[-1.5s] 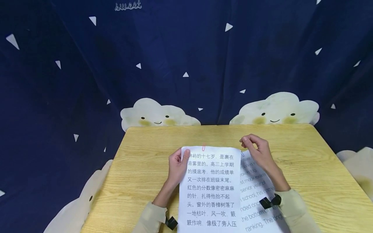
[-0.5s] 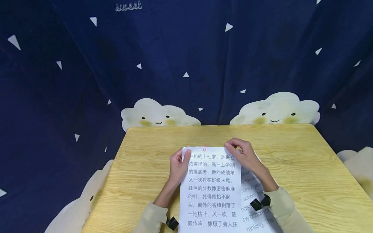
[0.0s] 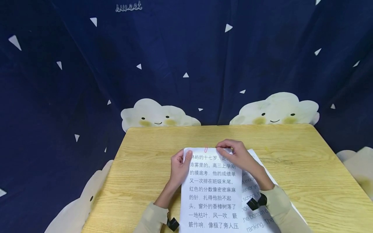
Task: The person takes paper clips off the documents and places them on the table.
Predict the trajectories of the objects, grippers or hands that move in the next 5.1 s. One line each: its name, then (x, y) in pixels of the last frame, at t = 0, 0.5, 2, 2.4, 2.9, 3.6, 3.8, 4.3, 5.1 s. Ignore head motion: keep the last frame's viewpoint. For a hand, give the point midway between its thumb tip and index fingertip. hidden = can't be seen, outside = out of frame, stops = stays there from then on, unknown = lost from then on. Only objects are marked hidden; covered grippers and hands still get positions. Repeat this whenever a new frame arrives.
right hand: (218, 150) (212, 151) (209, 150) (209, 149) (209, 149) (210, 149) (210, 149) (210, 149) (214, 146)

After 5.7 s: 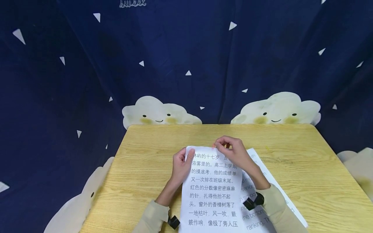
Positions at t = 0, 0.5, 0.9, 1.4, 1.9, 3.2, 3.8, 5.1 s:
red paper clip: (213, 147) (216, 146) (219, 146) (221, 146) (224, 145) (234, 142) (238, 142) (243, 143)
right hand: (217, 145) (219, 145) (222, 145) (225, 144) (228, 143) (237, 140) (241, 141) (247, 140)

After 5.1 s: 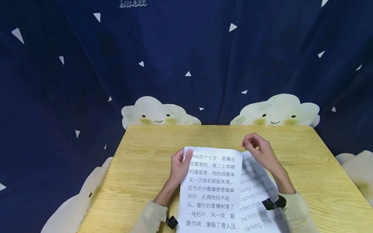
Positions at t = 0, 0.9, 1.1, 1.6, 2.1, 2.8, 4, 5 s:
red paper clip: (242, 144) (248, 145) (249, 145) (251, 145) (254, 145) (260, 144) (268, 145) (270, 148)
right hand: (246, 142) (250, 142) (252, 142) (253, 142) (256, 142) (262, 142) (269, 143) (273, 145)

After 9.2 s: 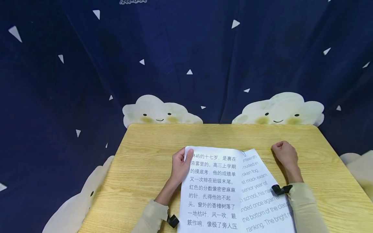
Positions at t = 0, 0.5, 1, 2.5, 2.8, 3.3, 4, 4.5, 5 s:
document with Chinese text: (211, 190) (211, 190) (212, 191) (210, 192) (205, 192) (196, 193) (179, 191) (175, 188) (175, 188)
left hand: (195, 151) (195, 151) (196, 151) (193, 152) (188, 153) (179, 155) (165, 155) (162, 153) (162, 151)
right hand: (277, 147) (277, 147) (279, 147) (263, 153) (258, 156) (255, 159) (259, 161) (263, 161) (266, 162)

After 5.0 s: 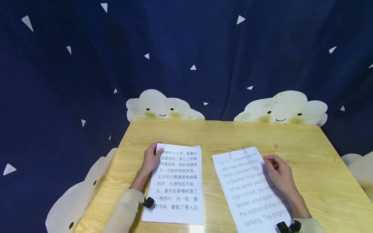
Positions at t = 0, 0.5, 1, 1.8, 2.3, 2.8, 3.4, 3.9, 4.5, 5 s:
document with English text: (252, 190) (252, 190) (252, 190) (252, 190) (252, 190) (252, 190) (253, 190) (253, 190) (251, 189) (241, 186)
left hand: (164, 146) (165, 146) (163, 142) (191, 153) (209, 160) (213, 156) (217, 156) (224, 163) (223, 158) (215, 151)

